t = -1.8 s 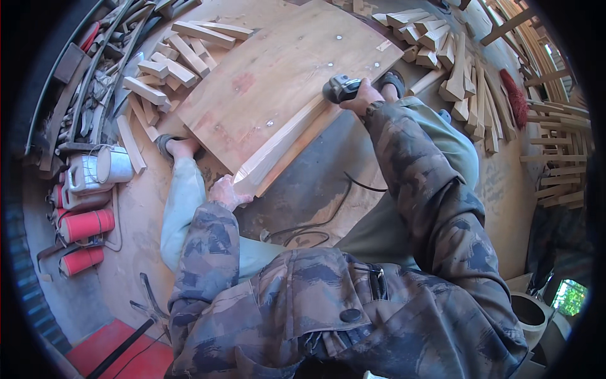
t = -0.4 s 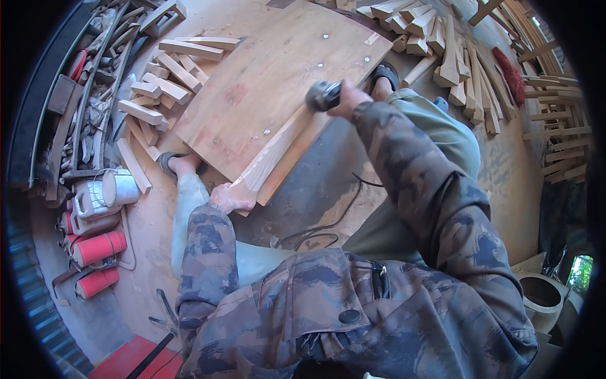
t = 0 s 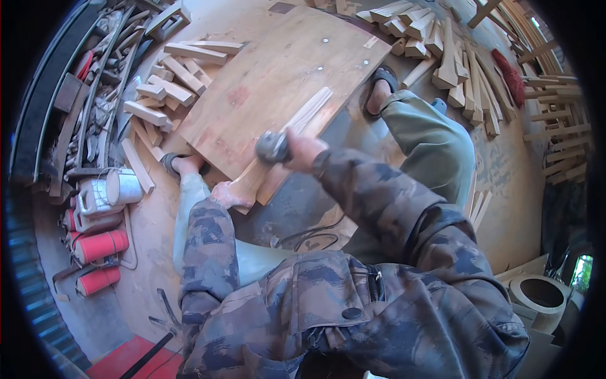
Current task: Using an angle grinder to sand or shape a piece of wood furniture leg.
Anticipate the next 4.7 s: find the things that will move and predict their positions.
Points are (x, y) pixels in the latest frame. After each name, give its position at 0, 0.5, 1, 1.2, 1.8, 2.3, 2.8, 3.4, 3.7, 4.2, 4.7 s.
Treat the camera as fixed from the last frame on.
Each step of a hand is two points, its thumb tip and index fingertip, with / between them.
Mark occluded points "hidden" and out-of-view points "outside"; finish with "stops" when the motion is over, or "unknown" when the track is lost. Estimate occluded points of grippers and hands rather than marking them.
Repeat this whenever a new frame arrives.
corded angle grinder: (276, 148) (342, 88) (311, 114) (336, 91) (284, 154) (322, 111) (283, 157) (328, 101) (297, 134) (321, 113) (285, 152)
tapered wooden furniture leg: (272, 153) (285, 145) (278, 148) (279, 146) (286, 149) (284, 156) (286, 154) stops
left hand: (250, 205)/(239, 190) (252, 204)/(241, 187) (250, 198)/(233, 181) (261, 202)/(229, 176) (261, 207)/(247, 182) (264, 210)/(247, 180) (265, 209)/(248, 182) (261, 213)/(244, 182) stops
right hand: (290, 161)/(296, 133) (340, 106)/(357, 86) (318, 132)/(326, 106) (334, 109)/(353, 90) (291, 172)/(297, 132) (326, 130)/(340, 97) (295, 173)/(298, 136) (332, 120)/(347, 93) (307, 151)/(314, 121) (328, 129)/(338, 102) (298, 167)/(301, 134)

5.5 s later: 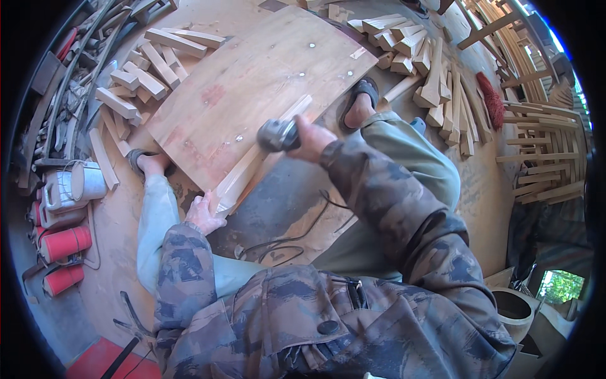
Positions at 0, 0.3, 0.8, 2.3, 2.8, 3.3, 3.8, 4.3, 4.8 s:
corded angle grinder: (281, 135) (325, 100) (316, 101) (299, 123) (304, 118) (256, 154) (292, 121) (248, 162) (301, 114)
right hand: (292, 154)/(298, 124) (326, 119)/(341, 95) (324, 119)/(339, 94) (301, 142)/(317, 114) (309, 138)/(323, 109) (267, 171)/(274, 143) (300, 139)/(313, 113) (261, 179)/(267, 144) (307, 133)/(321, 107)

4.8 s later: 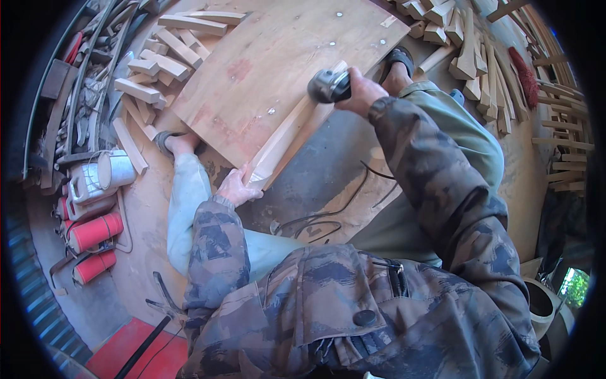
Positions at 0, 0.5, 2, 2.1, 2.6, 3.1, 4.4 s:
corded angle grinder: (332, 86) (287, 139) (300, 127) (335, 94) (313, 125) (309, 128) (371, 82)
tapered wooden furniture leg: (289, 129) (288, 127) (269, 156) (273, 154) (271, 156) (273, 153) (262, 145)
left hand: (260, 196)/(244, 162) (256, 199)/(246, 169) (242, 225)/(224, 187) (243, 225)/(225, 187) (245, 225)/(226, 189) (245, 222)/(226, 189) (241, 191)/(229, 175)
right hand: (340, 105)/(353, 78) (301, 155)/(302, 119) (313, 143)/(320, 117) (337, 116)/(349, 94) (324, 142)/(330, 115) (322, 142)/(328, 113) (360, 97)/(384, 89)

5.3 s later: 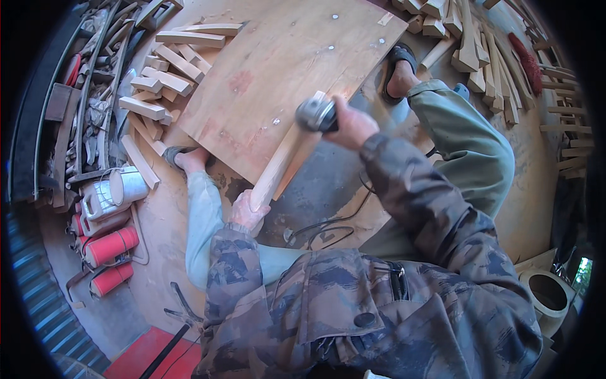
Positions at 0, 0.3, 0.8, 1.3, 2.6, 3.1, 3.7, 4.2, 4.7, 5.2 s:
corded angle grinder: (320, 115) (295, 149) (346, 85) (350, 79) (311, 135) (289, 154) (299, 129) (350, 81) (362, 81) (361, 81)
tapered wooden furniture leg: (279, 163) (277, 162) (281, 159) (287, 157) (283, 166) (279, 166) (277, 168) (263, 130) (267, 123) (272, 115)
left hand: (268, 210)/(255, 195) (266, 210)/(253, 196) (272, 206)/(267, 197) (290, 192)/(301, 184) (269, 213)/(260, 201) (265, 221)/(255, 204) (263, 225)/(263, 205) (278, 184)/(246, 175) (301, 159)/(252, 145) (310, 152)/(256, 132)
right hand: (324, 140)/(333, 104) (309, 165)/(314, 133) (344, 102)/(363, 81) (343, 100)/(364, 79) (316, 156)/(322, 117) (306, 165)/(307, 133) (312, 145)/(315, 116) (340, 98)/(363, 82) (351, 100)/(369, 83) (350, 101)/(371, 83)

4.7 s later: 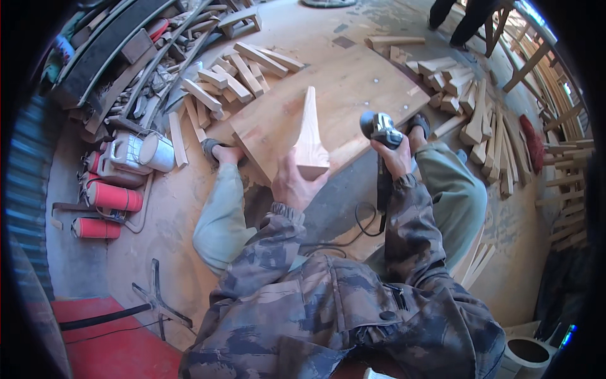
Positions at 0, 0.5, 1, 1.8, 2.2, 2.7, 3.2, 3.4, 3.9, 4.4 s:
corded angle grinder: (384, 132) (384, 133) (368, 139) (300, 192) (359, 146) (315, 178) (302, 182) (315, 173) (305, 173) (384, 125)
tapered wooden furniture leg: (310, 137) (316, 132) (291, 158) (311, 179) (302, 184) (306, 179) (306, 176) (305, 175) (300, 176) (306, 171)
left hand: (325, 174)/(293, 149) (333, 169)/(301, 140) (289, 196)/(264, 188) (273, 223)/(267, 200) (274, 224)/(263, 200) (271, 224)/(262, 200) (270, 222)/(262, 200) (270, 224)/(262, 201) (268, 218)/(264, 201) (269, 218)/(258, 186)
right hand: (373, 143)/(390, 135) (372, 145)/(391, 137) (360, 153)/(379, 142) (305, 210)/(316, 177) (353, 163)/(372, 141) (321, 195)/(332, 165) (308, 197)/(320, 172) (320, 190)/(332, 166) (308, 187)/(320, 166) (374, 137)/(397, 128)

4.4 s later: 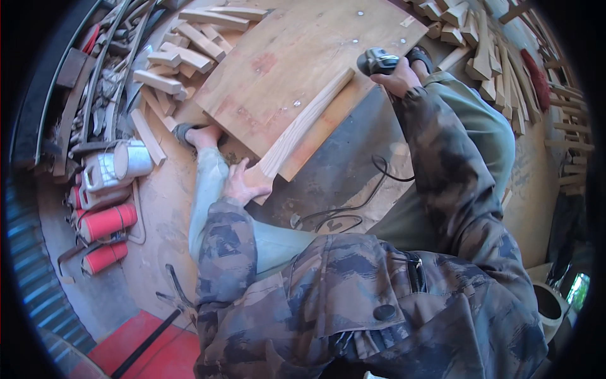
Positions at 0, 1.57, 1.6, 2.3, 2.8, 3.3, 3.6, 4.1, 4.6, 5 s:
corded angle grinder: (381, 63) (355, 84) (361, 78) (309, 136) (327, 106) (299, 143) (358, 79) (313, 133) (333, 107) (352, 87)
tapered wooden furniture leg: (297, 131) (300, 138) (301, 135) (290, 142) (293, 141) (295, 137) (300, 139) stops
left hand: (268, 195)/(246, 162) (266, 202)/(247, 170) (267, 202)/(247, 170) (271, 202)/(254, 183) (272, 203)/(254, 187) (273, 204)/(254, 189) (275, 201)/(259, 188) stops
right hand: (371, 79)/(396, 65) (354, 107)/(368, 82) (357, 101)/(373, 78) (315, 157)/(326, 121) (334, 126)/(346, 99) (310, 159)/(316, 123) (358, 100)/(374, 77) (324, 152)/(328, 114) (340, 126)/(352, 95) (355, 106)/(368, 77)

